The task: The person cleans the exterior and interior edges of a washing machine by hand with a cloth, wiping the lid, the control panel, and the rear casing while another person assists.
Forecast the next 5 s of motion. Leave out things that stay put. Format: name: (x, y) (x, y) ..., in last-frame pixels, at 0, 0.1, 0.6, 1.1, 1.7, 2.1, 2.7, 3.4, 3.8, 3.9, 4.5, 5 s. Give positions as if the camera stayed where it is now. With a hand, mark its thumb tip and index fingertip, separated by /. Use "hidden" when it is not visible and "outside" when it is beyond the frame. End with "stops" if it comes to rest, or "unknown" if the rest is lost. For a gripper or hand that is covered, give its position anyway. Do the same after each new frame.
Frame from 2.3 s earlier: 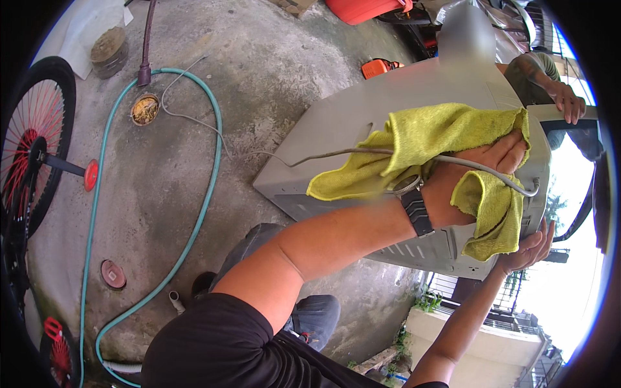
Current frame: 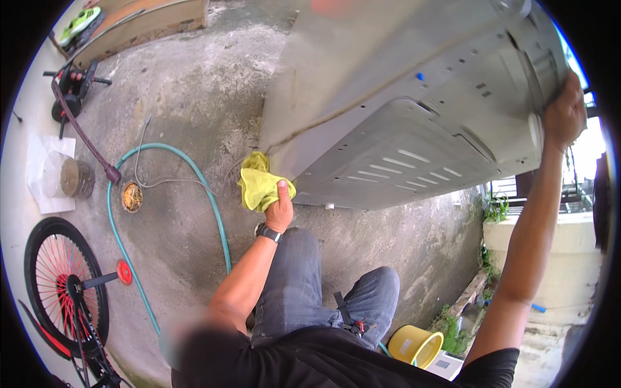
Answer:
yellow-green cleaning cloth: (261, 184) (271, 164) (264, 202) (376, 248) (421, 240) (481, 184) (495, 185) (514, 208) (505, 209) (490, 209) (513, 199) (524, 211)
left hand: (284, 182)/(288, 180) (309, 167)/(305, 158) (276, 188)/(263, 168) (393, 244)/(404, 210) (547, 217)/(571, 206) (562, 168)/(566, 132) (531, 167)/(558, 132) (533, 172)/(561, 139) (535, 171)/(560, 135) (535, 172)/(560, 137) stops

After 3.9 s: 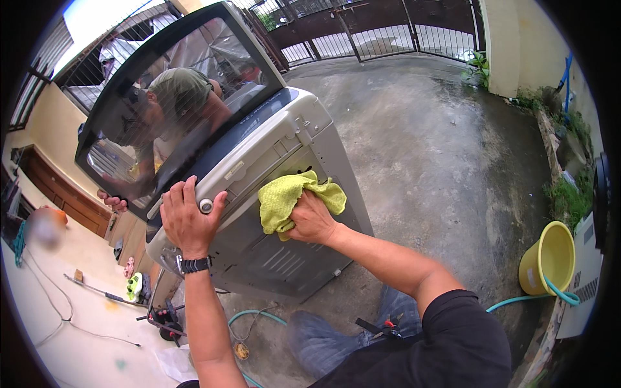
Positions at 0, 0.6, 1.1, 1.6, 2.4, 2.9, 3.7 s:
yellow-green cleaning cloth: (294, 198) (312, 152) (315, 146) (329, 156) (324, 148) (341, 129) (345, 145)
right hand: (278, 220)/(275, 193) (287, 179)/(295, 154) (290, 168)/(295, 146) (321, 161)/(331, 139) (311, 157)/(314, 138) (318, 145)/(323, 130) (316, 166)/(326, 147)

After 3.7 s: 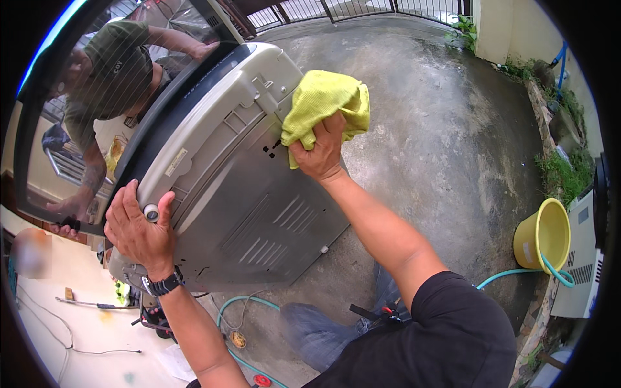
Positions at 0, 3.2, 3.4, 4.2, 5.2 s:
yellow-green cleaning cloth: (325, 107) (312, 262) (293, 285) (360, 242) (560, 296)
right hand: (291, 135)/(302, 111) (321, 246)/(313, 249) (291, 277)/(292, 279) (360, 226)/(349, 234) (567, 266)/(554, 281)

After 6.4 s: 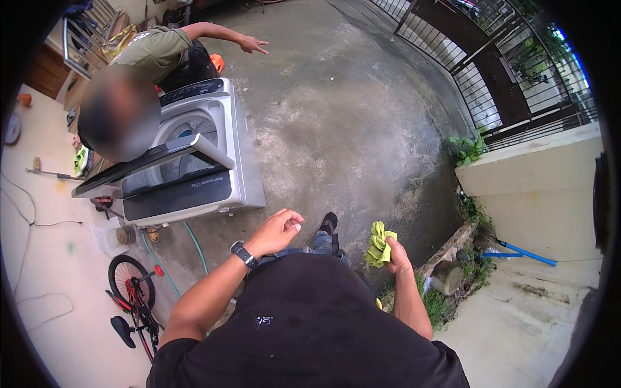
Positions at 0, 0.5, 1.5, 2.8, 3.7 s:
yellow-green cleaning cloth: (379, 244) (303, 189) (327, 142) (295, 198) (268, 123)
left hand: (299, 228)/(300, 220) (298, 183)/(300, 179) (300, 213)/(291, 211) (281, 225)/(280, 226) (260, 127)/(257, 126)
right hand: (384, 238)/(377, 235) (306, 185)/(303, 177) (327, 138)/(318, 140) (291, 202)/(283, 210) (276, 106)/(259, 113)

